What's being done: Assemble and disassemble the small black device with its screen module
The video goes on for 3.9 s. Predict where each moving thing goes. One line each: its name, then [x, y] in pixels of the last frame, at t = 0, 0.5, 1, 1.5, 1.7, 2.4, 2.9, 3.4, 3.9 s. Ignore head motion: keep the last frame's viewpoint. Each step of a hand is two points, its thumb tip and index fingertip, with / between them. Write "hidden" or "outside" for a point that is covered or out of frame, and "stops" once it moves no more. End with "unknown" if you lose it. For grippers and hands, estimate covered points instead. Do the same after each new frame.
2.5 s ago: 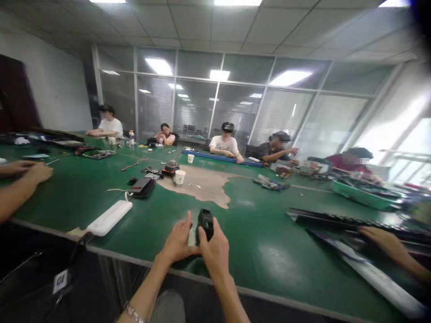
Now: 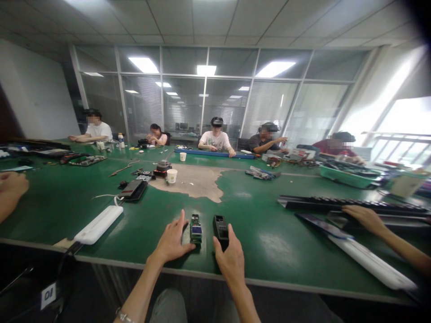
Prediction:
black device casing: [221, 231] [205, 221] [195, 222] [194, 228] [194, 228] [218, 225] [220, 231] [219, 231] [207, 220]
left hand: [194, 246]/[184, 211] [193, 246]/[183, 211] [190, 246]/[183, 211] [185, 241]/[183, 211] [187, 241]/[183, 211] [195, 249]/[184, 211] [196, 248]/[185, 211] [195, 246]/[185, 211] [193, 245]/[185, 211]
right hand: [217, 238]/[230, 225] [202, 225]/[212, 214] [191, 225]/[201, 214] [190, 237]/[203, 221] [190, 234]/[203, 222] [215, 228]/[228, 219] [217, 236]/[229, 226] [215, 237]/[230, 223] [205, 221]/[217, 211]

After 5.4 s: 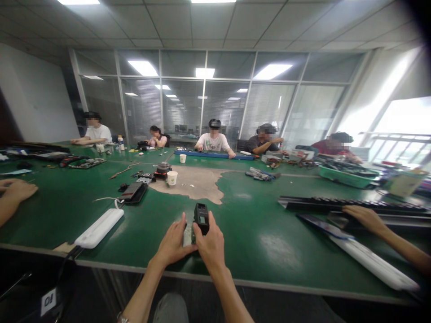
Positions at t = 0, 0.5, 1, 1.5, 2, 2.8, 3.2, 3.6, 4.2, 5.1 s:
black device casing: [201, 219] [220, 231] [220, 233] [220, 232] [200, 222] [198, 229] [198, 230] [209, 215] [219, 231] [220, 233]
right hand: [199, 224]/[211, 212] [217, 236]/[228, 225] [215, 239]/[230, 225] [218, 238]/[228, 226] [199, 226]/[211, 212] [194, 236]/[209, 219] [194, 237]/[205, 223] [205, 221]/[216, 209] [216, 235]/[227, 224] [214, 239]/[231, 225]

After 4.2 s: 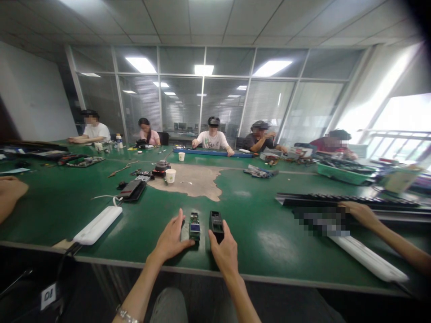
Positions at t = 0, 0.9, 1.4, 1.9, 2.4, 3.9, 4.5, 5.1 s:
black device casing: [216, 227] [217, 229] [216, 228] [196, 218] [194, 223] [214, 219] [216, 227] [216, 228]
right hand: [213, 231]/[224, 220] [211, 235]/[228, 221] [212, 233]/[226, 221] [194, 220]/[207, 206] [193, 228]/[204, 211] [212, 225]/[222, 213] [215, 233]/[225, 221] [213, 235]/[226, 221]

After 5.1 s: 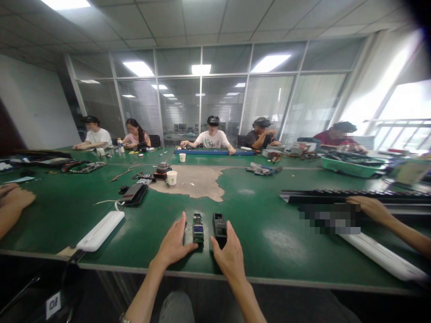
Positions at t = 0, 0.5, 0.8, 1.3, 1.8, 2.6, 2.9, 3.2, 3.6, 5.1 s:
black device casing: [220, 230] [205, 221] [198, 221] [197, 228] [197, 228] [210, 216] [221, 225] [221, 227] [221, 228] [199, 220]
right hand: [216, 237]/[229, 222] [205, 227]/[215, 211] [196, 229]/[206, 212] [195, 237]/[205, 220] [195, 235]/[204, 221] [208, 222]/[219, 210] [219, 230]/[229, 218] [219, 232]/[229, 220] [220, 234]/[229, 221] [198, 225]/[208, 210]

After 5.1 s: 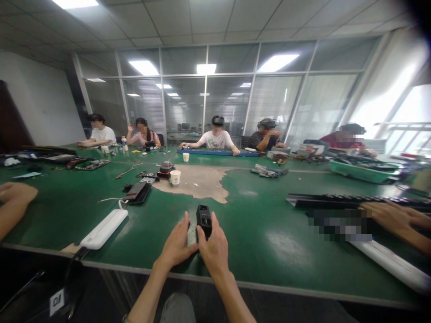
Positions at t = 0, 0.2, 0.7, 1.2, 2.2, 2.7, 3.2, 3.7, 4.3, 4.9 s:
black device casing: [204, 222] [203, 223] [202, 228] [202, 228] [227, 231] [227, 232] [226, 231] [209, 221] [201, 227] [202, 229]
left hand: [198, 245]/[186, 213] [198, 243]/[186, 213] [196, 241]/[188, 213] [196, 243]/[188, 213] [202, 246]/[196, 224] [202, 246]/[198, 226] [201, 247]/[199, 227] [200, 246]/[200, 227] [195, 245]/[193, 216] [194, 245]/[192, 216]
right hand: [203, 227]/[213, 212] [202, 226]/[212, 212] [201, 234]/[211, 220] [201, 236]/[210, 223] [225, 236]/[237, 226] [223, 238]/[239, 226] [224, 238]/[234, 225] [208, 226]/[218, 212] [200, 234]/[209, 218] [199, 236]/[211, 222]

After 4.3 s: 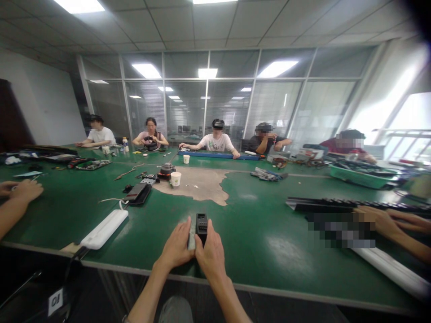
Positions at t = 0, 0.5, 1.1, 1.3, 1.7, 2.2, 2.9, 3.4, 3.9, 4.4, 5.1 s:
black device casing: [201, 229] [202, 230] [215, 221] [220, 228] [222, 232] [222, 232] [205, 224] [202, 228] [203, 230] [206, 222] [222, 231]
right hand: [201, 236]/[209, 220] [199, 237]/[211, 224] [211, 226]/[224, 216] [218, 233]/[229, 222] [220, 238]/[231, 227] [220, 237]/[232, 227] [203, 228]/[215, 216] [200, 234]/[211, 220] [200, 238]/[214, 222] [204, 227]/[217, 215] [220, 236]/[233, 226]

